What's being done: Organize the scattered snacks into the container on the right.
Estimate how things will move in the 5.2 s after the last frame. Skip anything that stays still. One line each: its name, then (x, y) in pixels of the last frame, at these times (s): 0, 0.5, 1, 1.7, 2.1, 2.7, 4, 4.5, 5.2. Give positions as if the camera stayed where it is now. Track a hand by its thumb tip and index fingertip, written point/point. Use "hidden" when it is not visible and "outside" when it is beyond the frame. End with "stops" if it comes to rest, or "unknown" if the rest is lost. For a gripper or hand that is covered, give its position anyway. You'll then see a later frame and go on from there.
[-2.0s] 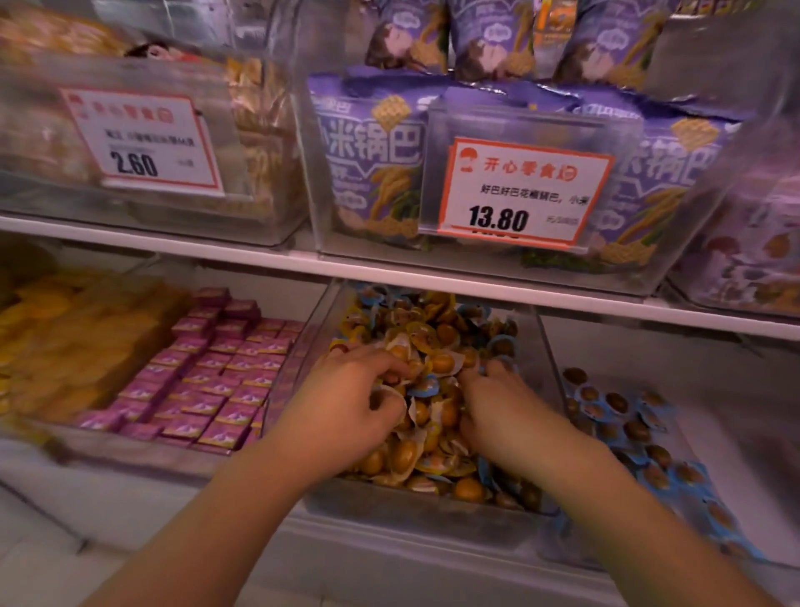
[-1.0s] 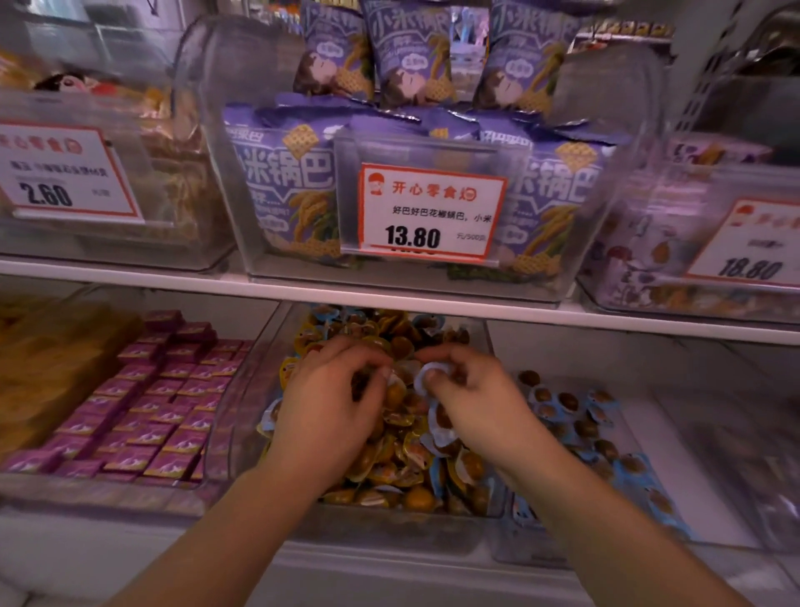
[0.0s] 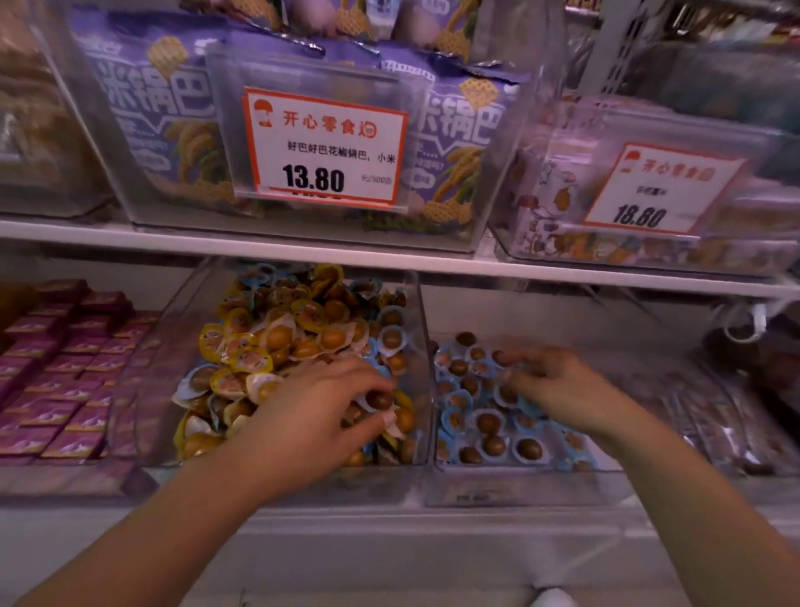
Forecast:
blue-wrapped egg snack: (378, 399) (375, 375) (366, 370) (351, 362) (374, 333) (502, 354) hidden hidden hidden
pair of blue-wrapped egg snacks: hidden hidden hidden hidden hidden hidden (234, 412) (270, 410) (194, 343)
left hand: (398, 414)/(398, 385) (374, 422)/(371, 383) (347, 411)/(351, 397) (331, 335)/(334, 352) (347, 315)/(355, 331) (386, 365)/(399, 346) (206, 413)/(222, 368) (247, 430)/(255, 408) (174, 327)/(217, 323)
right hand: (508, 378)/(493, 370) (407, 378)/(393, 355) (385, 379)/(371, 354) (414, 332)/(411, 320) (396, 328)/(342, 342) (482, 317)/(475, 324) (317, 368)/(317, 352) (292, 411)/(258, 381) (282, 440)/(291, 400)

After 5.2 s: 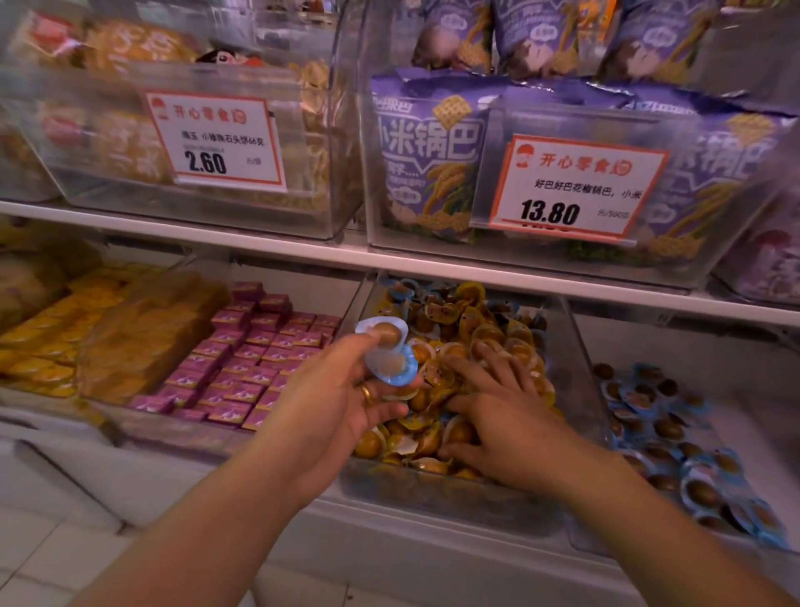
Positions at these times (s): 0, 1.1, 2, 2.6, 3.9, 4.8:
pair of blue-wrapped egg snacks: (388, 350) (671, 405) hidden hidden hidden hidden
blue-wrapped egg snack: hidden hidden hidden (606, 384) (641, 372) (538, 385)
blue-wrapped egg snack: hidden hidden hidden hidden (539, 386) (545, 426)
left hand: (377, 335)/(402, 334) (518, 396)/(529, 383) (460, 395)/(453, 401) (550, 379)/(570, 402) (567, 375)/(550, 413) (582, 452)/(549, 342)
right hand: (435, 449)/(437, 412) (673, 391)/(662, 383) (514, 430)/(498, 397) (580, 389)/(575, 374) (616, 363)/(612, 359) (528, 359)/(504, 356)

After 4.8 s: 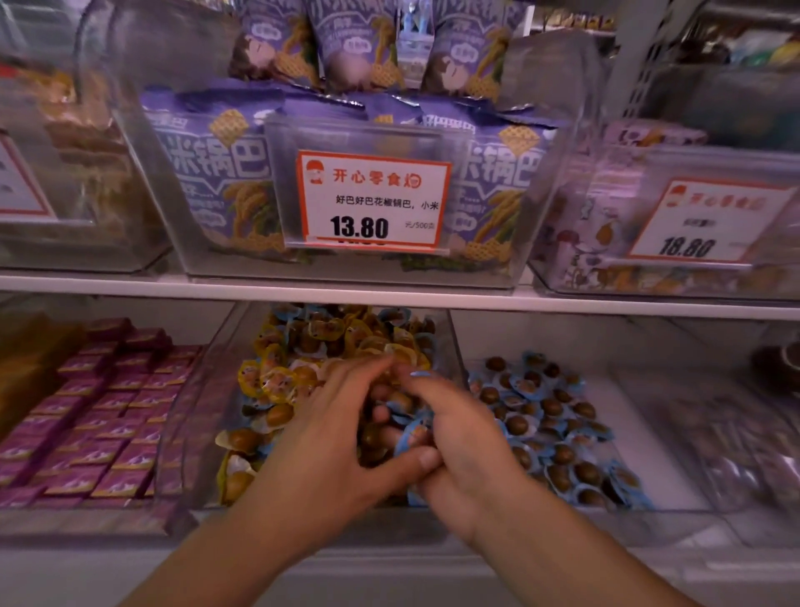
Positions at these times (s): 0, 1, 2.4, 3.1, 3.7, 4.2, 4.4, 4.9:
bunch of blue-wrapped egg snacks: hidden hidden hidden hidden (303, 357) (350, 399) (337, 395) (355, 403)
left hand: (436, 462)/(406, 353) (465, 528)/(447, 489) (370, 388)/(351, 439) (180, 407)/(189, 367) (200, 409)/(224, 380) (322, 421)/(324, 371) (310, 410)/(320, 368) (320, 418)/(312, 406)
right hand: (394, 371)/(376, 370) (483, 383)/(472, 384) (520, 325)/(504, 329) (277, 337)/(287, 300) (284, 360)/(275, 349) (368, 416)/(364, 364) (347, 413)/(357, 342) (342, 422)/(337, 369)

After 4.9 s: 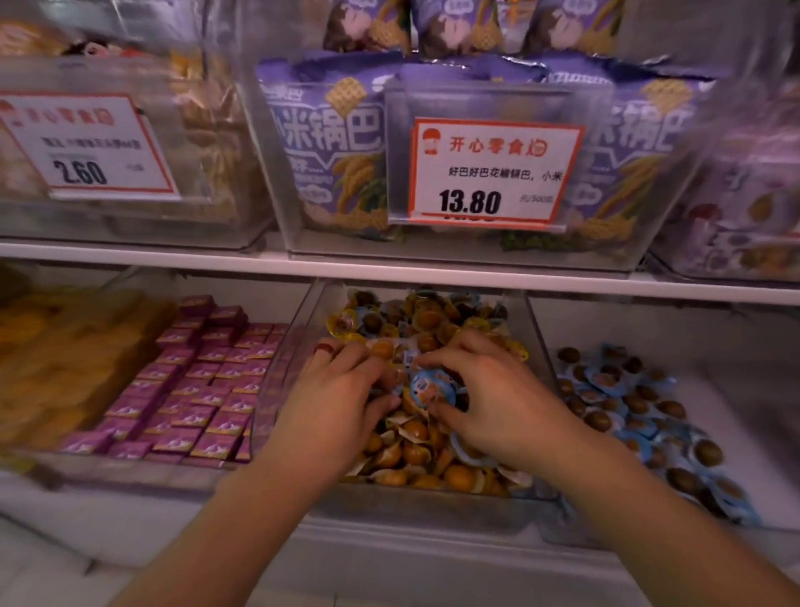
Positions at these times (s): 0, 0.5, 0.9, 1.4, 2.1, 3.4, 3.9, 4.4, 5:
bunch of blue-wrapped egg snacks: (431, 387) (479, 349) (486, 389) (597, 346) hidden hidden hidden hidden hidden
blue-wrapped egg snack: hidden hidden (374, 351) (438, 366) hidden hidden hidden hidden hidden
blue-wrapped egg snack: hidden hidden hidden hidden hidden (412, 362) (444, 336) (497, 420) hidden
left hand: (396, 400)/(388, 387) (388, 422)/(398, 386) (384, 341)/(384, 338) (468, 388)/(468, 338) (461, 414)/(472, 397) (356, 420)/(383, 385) (379, 400)/(377, 393) (469, 379)/(455, 390) (499, 464)/(507, 420)
right hand: (419, 404)/(413, 351) (474, 338)/(463, 338) (466, 349)/(446, 358) (578, 314)/(565, 312) (547, 329)/(528, 328) (411, 338)/(411, 329) (427, 343)/(417, 313) (473, 352)/(449, 378) (682, 384)/(696, 419)

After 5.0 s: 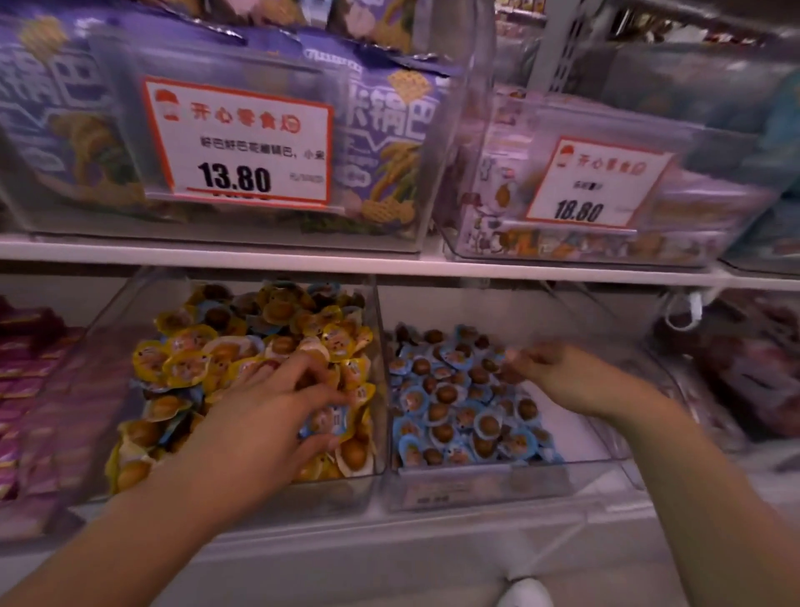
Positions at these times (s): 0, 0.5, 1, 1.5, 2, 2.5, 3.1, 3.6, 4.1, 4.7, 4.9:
blue-wrapped egg snack: (325, 422) (172, 362) outside (3, 383) (6, 370) (228, 342) hidden hidden hidden hidden hidden
blue-wrapped egg snack: hidden hidden hidden hidden (211, 340) (299, 373) (438, 344) hidden hidden hidden hidden
blue-wrapped egg snack: hidden hidden hidden hidden hidden (183, 398) (183, 398) (183, 398) (222, 405) (184, 381) (181, 358)
blue-wrapped egg snack: hidden hidden hidden hidden hidden hidden hidden hidden hidden (212, 327) (246, 301)
left hand: (341, 449)/(350, 405) (203, 353)/(202, 332) (6, 382)/(23, 345) (14, 385)/(26, 359) (18, 366)/(43, 341) (237, 349)/(245, 303) (321, 351)/(329, 312) (160, 421)/(178, 391) (198, 416)/(197, 378) (176, 392)/(161, 371) (184, 369)/(170, 346)
right hand: (502, 355)/(516, 384) (299, 414)/(291, 384) (151, 433)/(134, 407) (164, 434)/(148, 350) (204, 355)/(196, 347) (289, 328)/(253, 345) (430, 328)/(428, 308) (437, 297)/(416, 291) (166, 343)/(171, 325) (204, 351)/(208, 335) (245, 324)/(245, 308)

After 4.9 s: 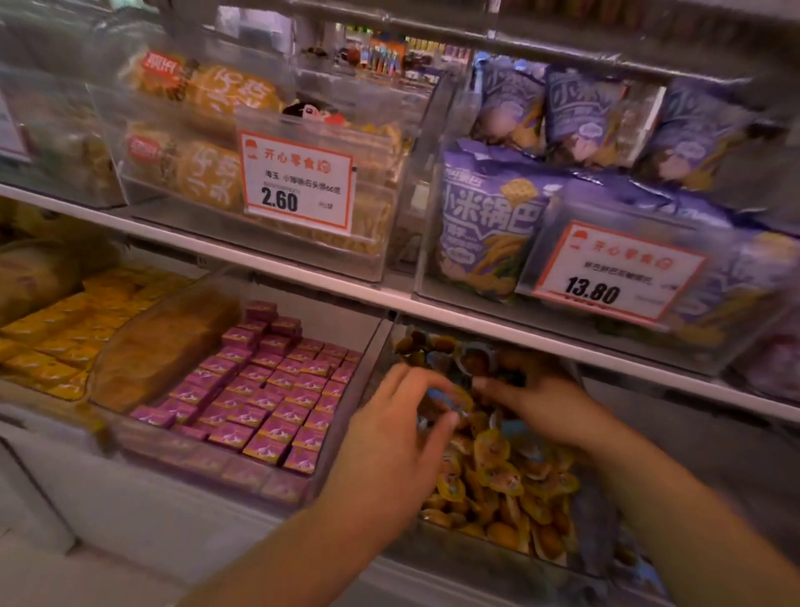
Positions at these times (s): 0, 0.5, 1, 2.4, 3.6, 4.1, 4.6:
blue-wrapped egg snack: (442, 400) (471, 413) (531, 454) hidden hidden hidden hidden
blue-wrapped egg snack: (475, 360) (500, 412) (557, 442) hidden hidden hidden hidden
blue-wrapped egg snack: hidden hidden hidden (521, 444) (449, 389) (515, 398) (568, 436)
blue-wrapped egg snack: hidden hidden hidden hidden (522, 397) (585, 415) hidden
left hand: (458, 414)/(456, 392) (483, 382)/(482, 383) (584, 458)/(585, 420) (521, 458)/(502, 439) (484, 418)/(473, 395) (524, 394)/(506, 400) (588, 471)/(565, 369)
right hand: (473, 381)/(469, 366) (499, 426)/(493, 432) (556, 399)/(514, 404) (528, 438)/(508, 395) (501, 400)/(499, 378) (552, 410)/(555, 405) (556, 388)/(532, 383)

